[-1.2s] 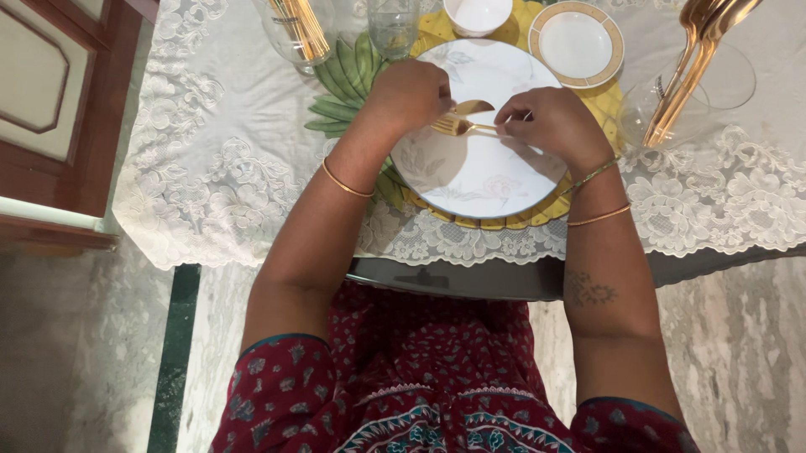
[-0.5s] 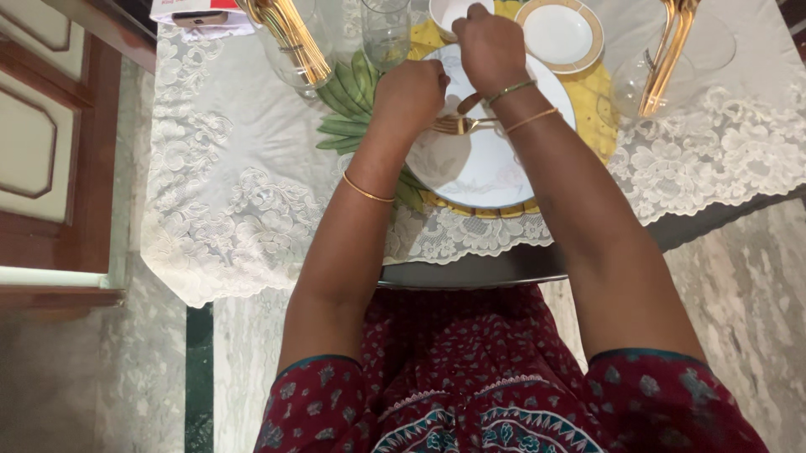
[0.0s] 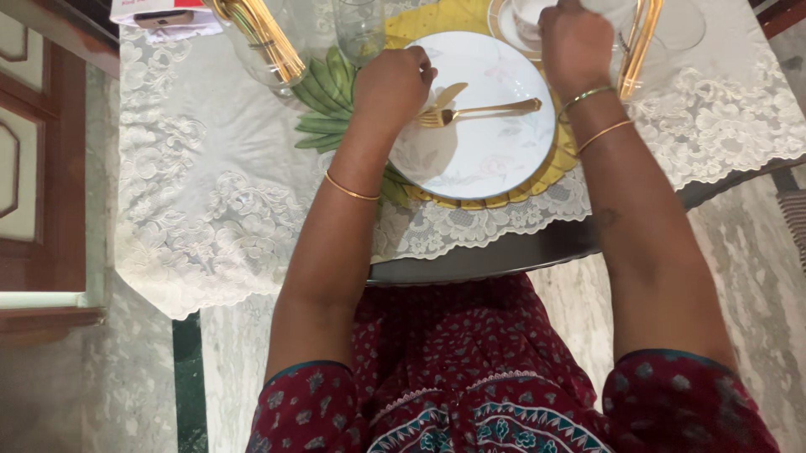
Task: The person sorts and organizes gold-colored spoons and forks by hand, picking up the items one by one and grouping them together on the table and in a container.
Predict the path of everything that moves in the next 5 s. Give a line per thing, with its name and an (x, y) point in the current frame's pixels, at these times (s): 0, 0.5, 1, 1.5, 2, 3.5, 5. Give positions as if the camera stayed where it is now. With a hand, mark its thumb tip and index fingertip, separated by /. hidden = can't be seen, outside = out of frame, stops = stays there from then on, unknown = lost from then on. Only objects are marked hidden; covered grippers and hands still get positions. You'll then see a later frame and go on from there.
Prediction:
gold knife: (431, 109) (431, 109) (431, 109) (431, 109) (430, 117) (457, 96) (481, 10)
gold fork: (481, 111) (481, 111) (481, 111) (481, 111) (475, 129) (475, 121) (532, 32)
white cup: (531, 11) (549, 12) (509, 5) (481, 9) outside stops
gold-rimmed saucer: (519, 28) (531, 28) (498, 16) (481, 16) stops
clear drinking glass: (360, 29) (369, 26) (372, 21) (392, 24) (391, 13) stops
left hand: (431, 67)/(422, 69) outside (368, 30)/outside (383, 30)/outside (413, 121)/(399, 104) (433, 104)/(425, 99) (438, 41)/(439, 36)
right hand: (550, 27)/(550, 30) (544, 60)/(545, 58) (523, 49)/(524, 46) (504, 52)/(499, 32) (494, 132)/(492, 122) (485, 136)/(489, 129) (538, 60)/(527, 57)

